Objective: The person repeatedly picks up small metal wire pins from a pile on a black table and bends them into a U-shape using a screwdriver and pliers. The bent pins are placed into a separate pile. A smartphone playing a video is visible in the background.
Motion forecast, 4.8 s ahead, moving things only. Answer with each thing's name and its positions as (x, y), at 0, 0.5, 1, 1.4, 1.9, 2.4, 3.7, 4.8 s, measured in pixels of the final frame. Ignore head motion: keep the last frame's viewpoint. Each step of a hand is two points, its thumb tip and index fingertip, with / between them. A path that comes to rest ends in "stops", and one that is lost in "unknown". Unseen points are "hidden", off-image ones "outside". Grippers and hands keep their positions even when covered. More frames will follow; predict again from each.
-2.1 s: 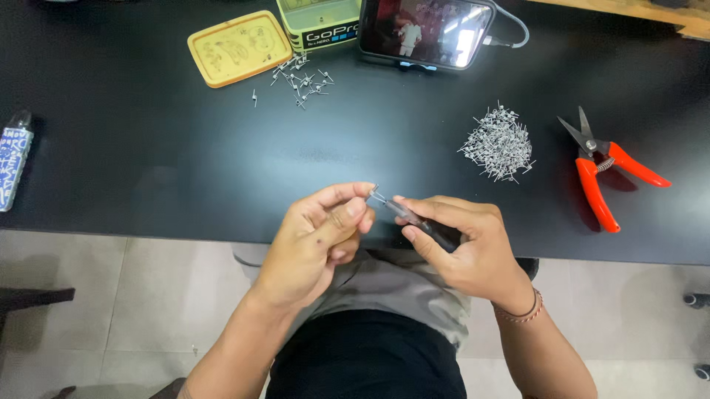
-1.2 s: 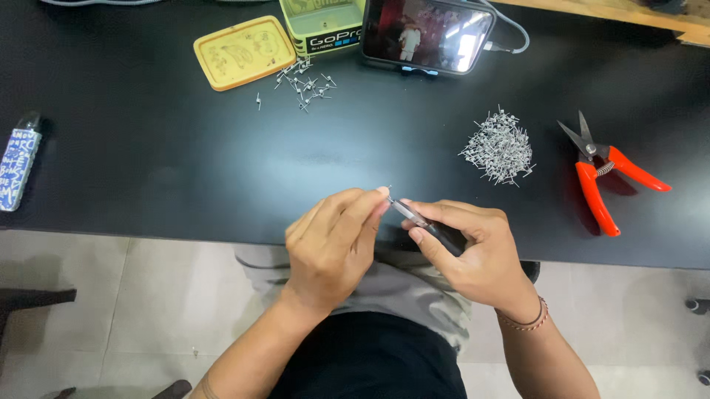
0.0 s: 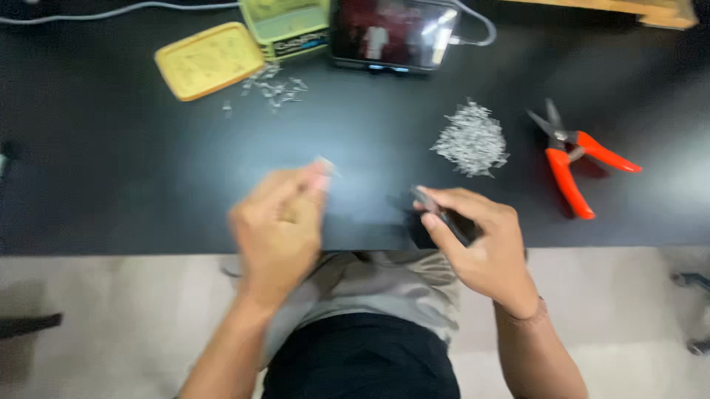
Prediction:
small screwdriver with yellow and red handle: (291, 211) (268, 196) (271, 196) (337, 250) (338, 243) (304, 235) (305, 229) (314, 217)
black-handled needle-nose pliers: (444, 217) (454, 177) (445, 193) (443, 208) (433, 224) (391, 234) stops
small metal wire pin: hidden hidden hidden (395, 212) (381, 219) (344, 209) (337, 200) (346, 197)
left hand: (321, 180)/(324, 167) (288, 177)/(269, 149) (288, 179)/(285, 168) (367, 237)/(380, 210) (371, 232)/(378, 220) (333, 217)/(341, 212) (335, 220)/(338, 197) (331, 198)/(332, 190)
right hand: (420, 216)/(418, 194) (452, 177)/(436, 168) (421, 194)/(441, 201) (398, 214)/(408, 213) (387, 236)/(392, 217) (365, 238)/(361, 204) (370, 235)/(365, 203) (375, 234)/(369, 201)

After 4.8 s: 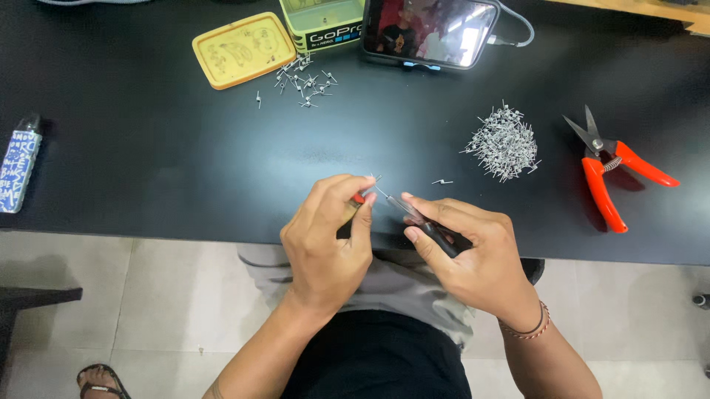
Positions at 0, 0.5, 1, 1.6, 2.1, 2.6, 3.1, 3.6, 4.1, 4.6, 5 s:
small screwdriver with yellow and red handle: (348, 211) (348, 218) (354, 229) (353, 220) (352, 223) (355, 227) (355, 250) (374, 315) (327, 234) (300, 188) (349, 233)
black-handled needle-nose pliers: (427, 228) (435, 228) (438, 228) (439, 226) (439, 226) (442, 229) (476, 265) (489, 297) (484, 281) (507, 198) (476, 196)
small metal wire pin: (382, 192) (388, 197) (392, 200) (393, 196) (391, 199) (397, 200) (387, 247) (402, 343) (368, 212) hidden hidden
left hand: (366, 192)/(368, 184) (381, 210)/(379, 189) (376, 207)/(391, 197) (390, 207)/(383, 184) (384, 209)/(388, 197) (391, 211)/(390, 195) (380, 247)/(367, 221) (403, 342)/(396, 303) (368, 212)/(363, 220) (325, 176)/(322, 156) (379, 220)/(388, 195)
right hand: (407, 231)/(404, 198) (414, 230)/(411, 199) (420, 229)/(414, 210) (420, 228)/(415, 209) (421, 228)/(412, 208) (426, 230)/(415, 211) (446, 264)/(447, 233) (457, 289)/(458, 264) (455, 272)/(452, 247) (485, 190)/(490, 197) (454, 187)/(467, 196)

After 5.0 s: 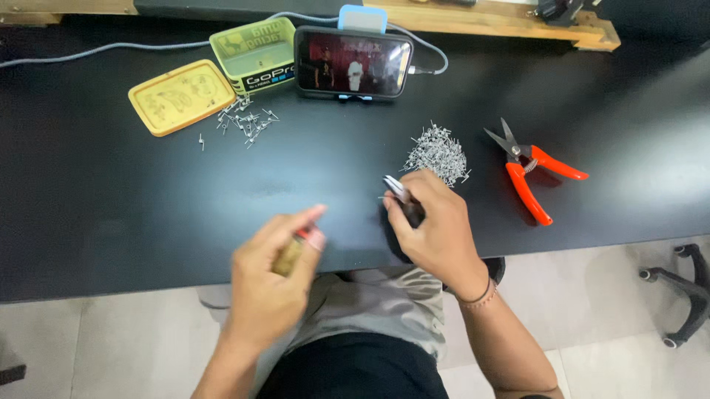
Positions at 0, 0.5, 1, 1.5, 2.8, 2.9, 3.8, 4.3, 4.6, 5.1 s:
small screwdriver with yellow and red handle: (292, 253) (333, 253) (297, 247) (289, 252) (290, 244) (290, 244) (284, 248) (287, 244) (288, 237) (289, 244)
black-handled needle-nose pliers: (407, 203) (412, 215) (381, 230) (374, 242) (378, 237) (378, 238) (368, 238) (367, 236) (368, 236) (375, 239)
small metal wire pin: (384, 197) (368, 218) (329, 221) (325, 223) (326, 223) (326, 226) (316, 215) (320, 209) (319, 210) (327, 216)
left hand: (319, 237)/(325, 212) (364, 240)/(369, 213) (327, 229)/(321, 208) (317, 232)/(321, 226) (313, 223)/(321, 214) (313, 225)/(320, 222) (319, 234)/(316, 210) (307, 215)/(307, 203) (303, 214)/(304, 205) (321, 232)/(320, 214)
right hand: (388, 198)/(400, 204) (371, 219)/(373, 220) (372, 247)/(362, 227) (353, 250)/(345, 218) (359, 245)/(351, 215) (359, 244)/(351, 215) (347, 243)/(342, 217) (349, 244)/(342, 220) (350, 245)/(343, 221) (358, 245)/(351, 225)

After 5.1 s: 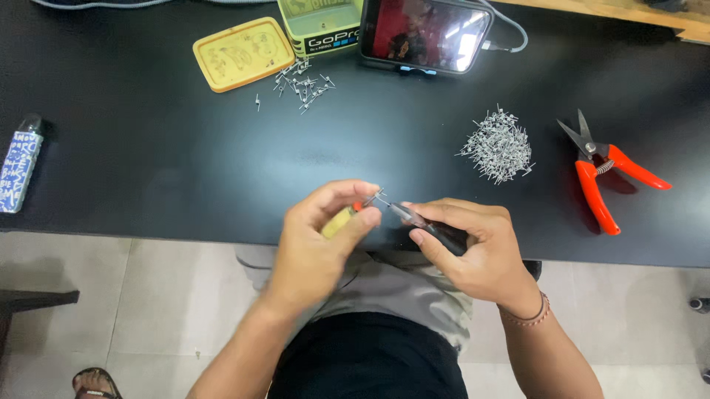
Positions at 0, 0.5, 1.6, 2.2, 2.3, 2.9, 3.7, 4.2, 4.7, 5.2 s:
small screwdriver with yellow and red handle: (341, 221) (345, 227) (350, 224) (340, 233) (341, 250) (361, 312) (290, 192) (299, 208) (366, 238) (329, 218)
black-handled needle-nose pliers: (430, 228) (432, 231) (434, 229) (455, 243) (459, 251) (446, 323) (509, 186) (484, 170) (460, 212) (425, 215)
small metal wire pin: (382, 197) (384, 204) (391, 200) (372, 216) (365, 246) (376, 340) (290, 112) stops
small metal wire pin: hidden hidden hidden hidden hidden hidden hidden (464, 143) (411, 208) (360, 192)
left hand: (375, 213)/(375, 194) (375, 214)/(386, 200) (389, 203)/(389, 196) (369, 219)/(378, 211) (367, 245)/(361, 237) (393, 340)/(385, 313) (305, 172)/(303, 142) (324, 191)/(325, 163) (403, 227)/(412, 202) (357, 199)/(359, 178)
right hand: (411, 231)/(406, 210) (413, 234)/(406, 217) (421, 232)/(414, 217) (439, 247)/(433, 222) (434, 255)/(434, 230) (436, 327)/(425, 291) (501, 183)/(489, 178) (463, 161)/(461, 165) (414, 211)/(417, 208) (414, 226)/(399, 187)

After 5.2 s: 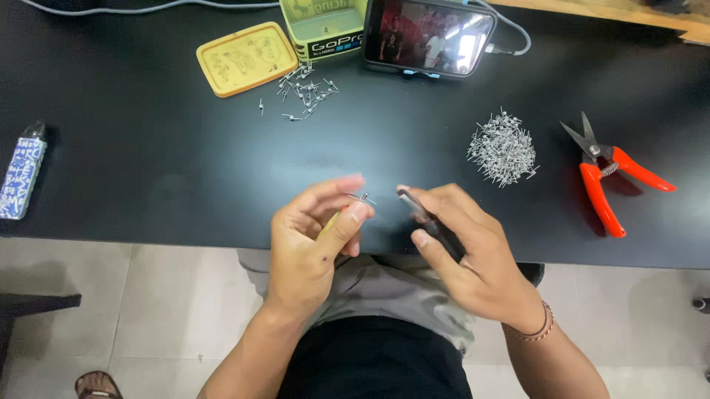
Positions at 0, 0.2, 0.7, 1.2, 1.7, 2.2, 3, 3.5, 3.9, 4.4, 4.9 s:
small screwdriver with yellow and red handle: (332, 225) (331, 225) (327, 230) (329, 229) (325, 223) (334, 228) (342, 215) (348, 223) (353, 229) stops
black-handled needle-nose pliers: (428, 222) (422, 229) (417, 227) (423, 233) (420, 228) (419, 227) (422, 225) (430, 228) (435, 231) stops
small metal wire pin: (363, 198) (365, 199) (375, 201) (379, 208) (364, 194) (370, 198) (378, 193) (393, 198) (392, 204) (392, 207) (398, 205)
left hand: (360, 206)/(362, 184) (359, 208)/(364, 200) (360, 205)/(377, 210) (365, 210)/(368, 217) (351, 200)/(365, 191) (368, 216)/(369, 197) (365, 202)/(369, 186) (378, 200)/(384, 194) (390, 217)/(383, 193) (380, 215)/(388, 207) (394, 209)/(393, 204)
right hand: (418, 233)/(402, 193) (400, 234)/(393, 204) (397, 232)/(390, 203) (404, 239)/(395, 204) (400, 234)/(395, 202) (394, 232)/(390, 201) (404, 233)/(399, 204) (417, 233)/(408, 208) (418, 234)/(410, 215) (419, 234)/(410, 218) (425, 237)/(416, 219)

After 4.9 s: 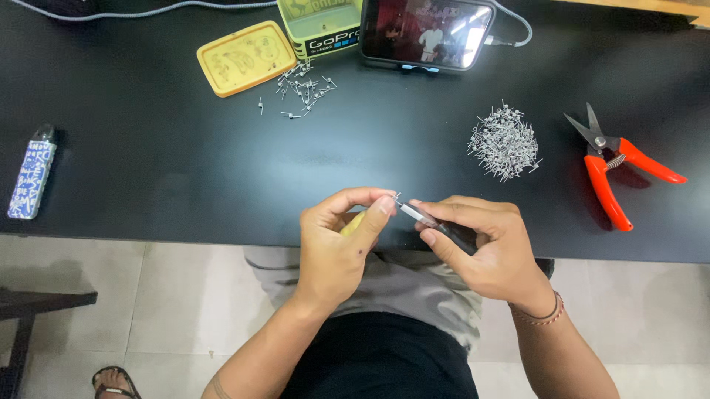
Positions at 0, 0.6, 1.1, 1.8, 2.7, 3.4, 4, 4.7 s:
small screwdriver with yellow and red handle: (355, 224) (339, 218) (306, 188) (304, 188) (369, 230) (338, 218) (334, 220) (331, 218)
black-handled needle-nose pliers: (437, 226) (448, 226) (495, 174) (446, 188) (471, 220) (421, 224) stops
small metal wire pin: (397, 199) (380, 190) (287, 115) stops
small metal wire pin: hidden hidden hidden hidden (412, 206) (376, 195) stops
left hand: (391, 202)/(391, 197) (373, 192)/(376, 187) (328, 171)/(308, 136) (323, 172)/(321, 162) (406, 219)/(412, 206) (365, 204)/(372, 198) (368, 197)/(367, 204) (360, 198)/(375, 197)
right hand: (422, 230)/(413, 212) (431, 230)/(425, 209) (492, 178)/(491, 144) (434, 186)/(445, 192) (424, 224)/(427, 206) (399, 229)/(396, 193) (403, 236)/(397, 198) (397, 232)/(395, 197)

